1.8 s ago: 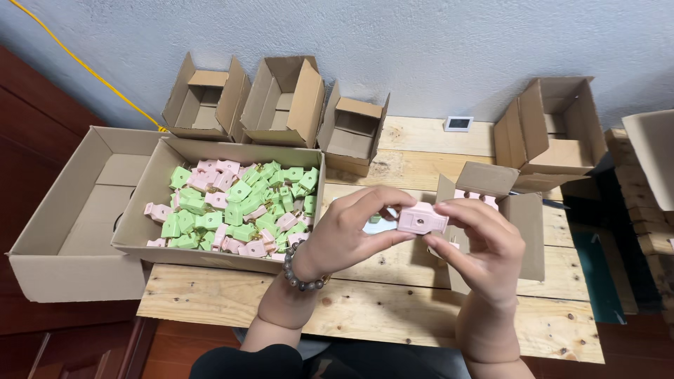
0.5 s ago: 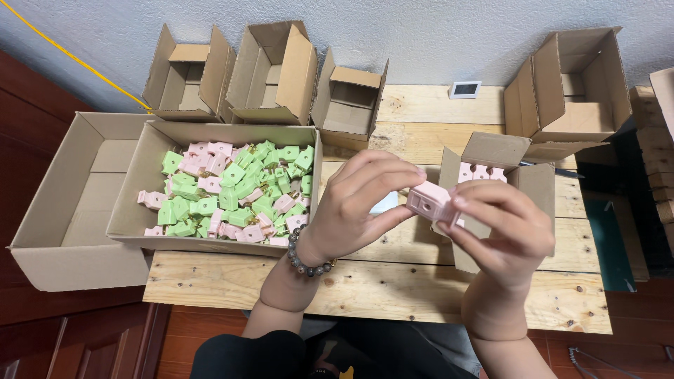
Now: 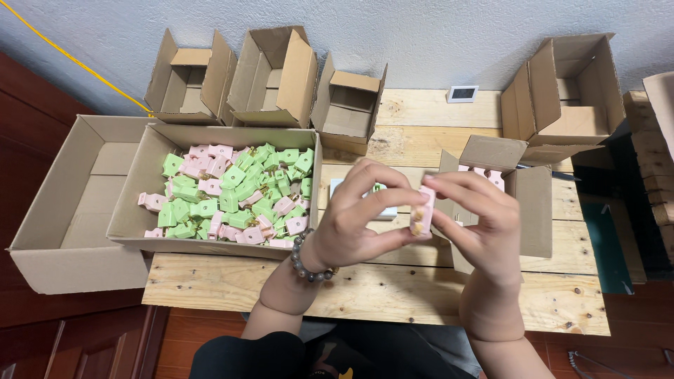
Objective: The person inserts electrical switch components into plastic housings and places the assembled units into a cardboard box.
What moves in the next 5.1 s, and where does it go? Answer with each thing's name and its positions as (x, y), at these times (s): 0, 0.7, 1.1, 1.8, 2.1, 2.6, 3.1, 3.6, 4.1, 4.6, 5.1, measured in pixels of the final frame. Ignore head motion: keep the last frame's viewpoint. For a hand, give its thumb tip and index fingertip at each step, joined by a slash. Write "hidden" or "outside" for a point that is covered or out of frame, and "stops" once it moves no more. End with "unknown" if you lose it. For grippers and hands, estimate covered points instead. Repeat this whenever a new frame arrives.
pink plastic plug: (423, 211) (426, 214) (429, 216) (432, 209) (429, 211) (435, 213) (435, 212) (430, 213) (437, 218) (438, 212) (429, 212)
left hand: (427, 229)/(425, 199) (428, 215)/(434, 188) (427, 223)/(433, 196) (422, 213)/(429, 186) (417, 222)/(419, 197) (425, 215)/(435, 185) (420, 232)/(418, 196) (413, 210)/(423, 182) (416, 220)/(425, 194) (415, 223)/(418, 197) (422, 228)/(425, 188)
right hand: (425, 207)/(430, 182) (428, 234)/(441, 195) (422, 235)/(441, 207) (435, 227)/(453, 203) (441, 229)/(456, 197) (436, 233)/(455, 207) (448, 233)/(461, 195) (434, 233)/(458, 208) (444, 240)/(466, 210) (441, 229)/(465, 197) (439, 234)/(454, 197)

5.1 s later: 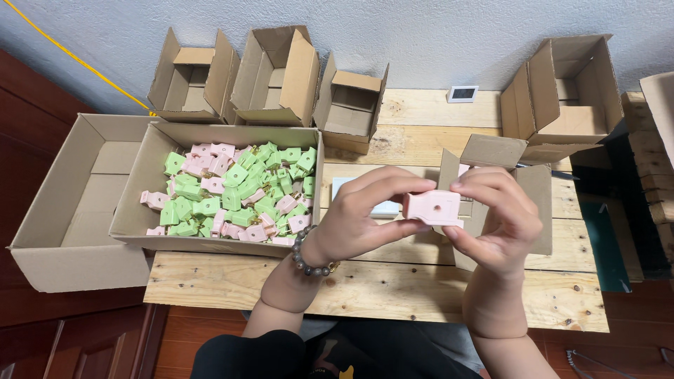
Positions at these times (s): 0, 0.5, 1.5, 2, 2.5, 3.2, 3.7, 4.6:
left hand: (426, 222)/(430, 183) (431, 225)/(435, 188) (423, 222)/(421, 177) (424, 224)/(410, 196) (407, 192)/(422, 188) (429, 218)/(437, 207) (441, 228)/(440, 190) (356, 178)/(356, 178)
right hand: (442, 229)/(457, 192) (434, 216)/(439, 185) (444, 218)/(454, 191) (439, 232)/(444, 215) (437, 216)/(453, 199) (444, 205)/(428, 182) (472, 231)/(435, 172) (360, 198)/(389, 159)

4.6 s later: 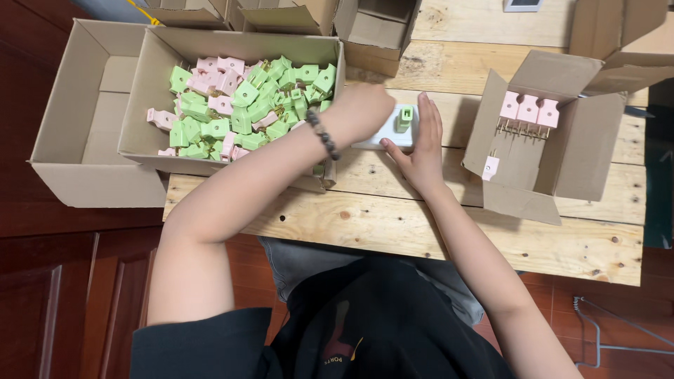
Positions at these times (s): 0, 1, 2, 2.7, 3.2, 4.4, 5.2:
pink plastic plug: hidden (380, 100) hidden hidden (399, 133) (509, 168) (498, 179)
left hand: (378, 117)/(378, 118) (381, 112)/(382, 87) (380, 127)/(379, 119) (378, 129)/(385, 112) (403, 148)/(394, 121) (408, 239)/(413, 232) (406, 237)/(407, 234)
right hand: (381, 141)/(418, 96) (383, 143)/(418, 103) (383, 141)/(417, 102) (381, 142)/(413, 101) (385, 150)/(429, 105) (520, 161)/(513, 147) (505, 176)/(508, 144)

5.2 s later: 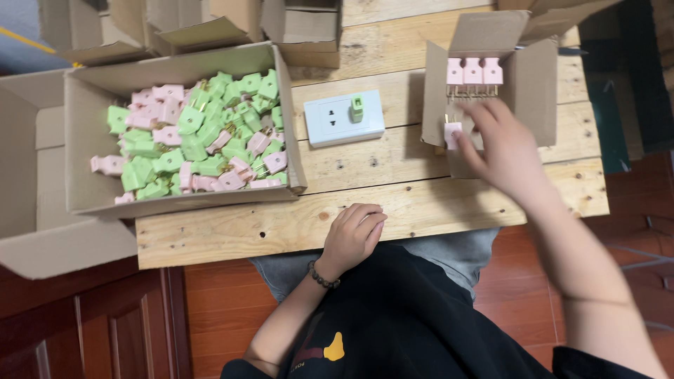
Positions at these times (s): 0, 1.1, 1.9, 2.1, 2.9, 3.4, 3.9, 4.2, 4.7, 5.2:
pink plastic plug: (170, 111) hidden (415, 152) (408, 132) (409, 103) (402, 110) (415, 112) (406, 117) (409, 116) (393, 124)
left hand: (382, 222)/(383, 219) (166, 112)/(155, 90) (412, 183)/(413, 131) (404, 155)/(404, 104) (378, 108)/(375, 70) (379, 105)/(381, 70) (386, 130)/(378, 92) (384, 117)/(381, 80) (378, 134)/(370, 88) (372, 117)/(375, 89)
right hand: (460, 141)/(456, 109) (376, 202)/(383, 209) (468, 167)/(502, 79) (430, 174)/(445, 103) (421, 117)/(434, 65) (414, 146)/(421, 94) (434, 137)/(435, 80) (416, 150)/(431, 93) (426, 142)/(426, 80) (395, 162)/(406, 112)

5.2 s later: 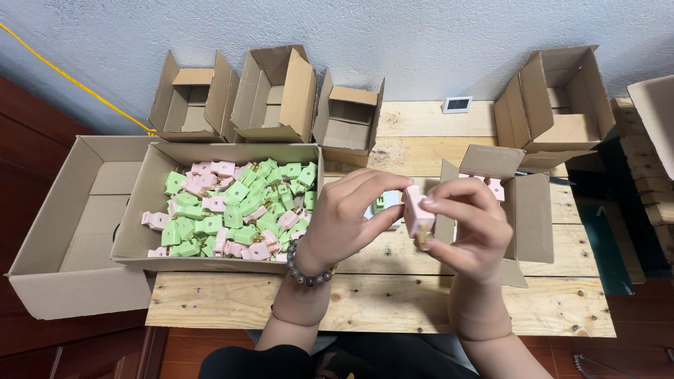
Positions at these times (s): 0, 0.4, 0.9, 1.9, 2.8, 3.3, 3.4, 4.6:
pink plastic plug: (418, 212) (433, 213) (437, 208) (428, 220) (442, 218) (439, 208) stops
left hand: (406, 205)/(412, 185) (412, 213)/(416, 186) (421, 220)/(416, 192) (425, 237)/(416, 206) (434, 230)/(439, 194) (427, 221)/(436, 203) (425, 222)/(433, 200) (422, 214)/(427, 182)
right hand: (421, 243)/(431, 204) (443, 245)/(453, 196) (459, 242)/(454, 202) (423, 248)/(441, 196) (440, 234)/(447, 179) (456, 229)/(474, 194) (457, 225)/(472, 191) (443, 234)/(464, 206)

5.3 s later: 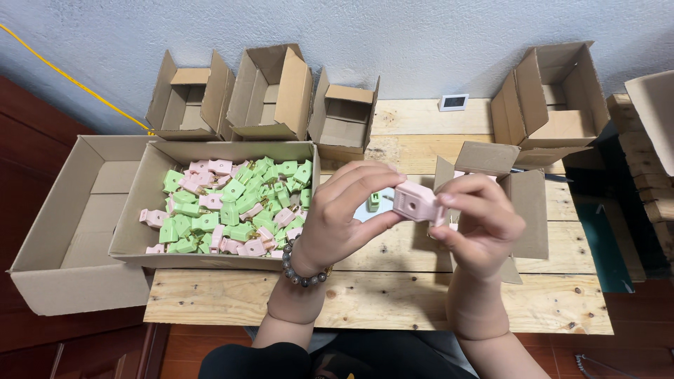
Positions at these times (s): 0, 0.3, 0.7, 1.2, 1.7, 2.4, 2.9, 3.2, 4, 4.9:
pink plastic plug: (418, 203) (420, 200) (415, 200) (408, 202) (350, 160) hidden hidden hidden hidden (360, 180)
left hand: (409, 216)/(405, 183) (405, 210)/(404, 176) (401, 205)/(405, 196) (415, 218)/(407, 188) (364, 170)/(359, 133) (358, 185)/(356, 184) (353, 199)/(354, 191) (350, 192)/(355, 184) (352, 185)/(354, 186) (374, 204)/(357, 188)
right hand: (433, 228)/(445, 197) (432, 223)/(444, 193) (427, 208)/(437, 199) (423, 199)/(410, 170) (372, 204)/(379, 183) (360, 210)/(380, 172) (358, 214)/(376, 174) (358, 215)/(376, 177) stops

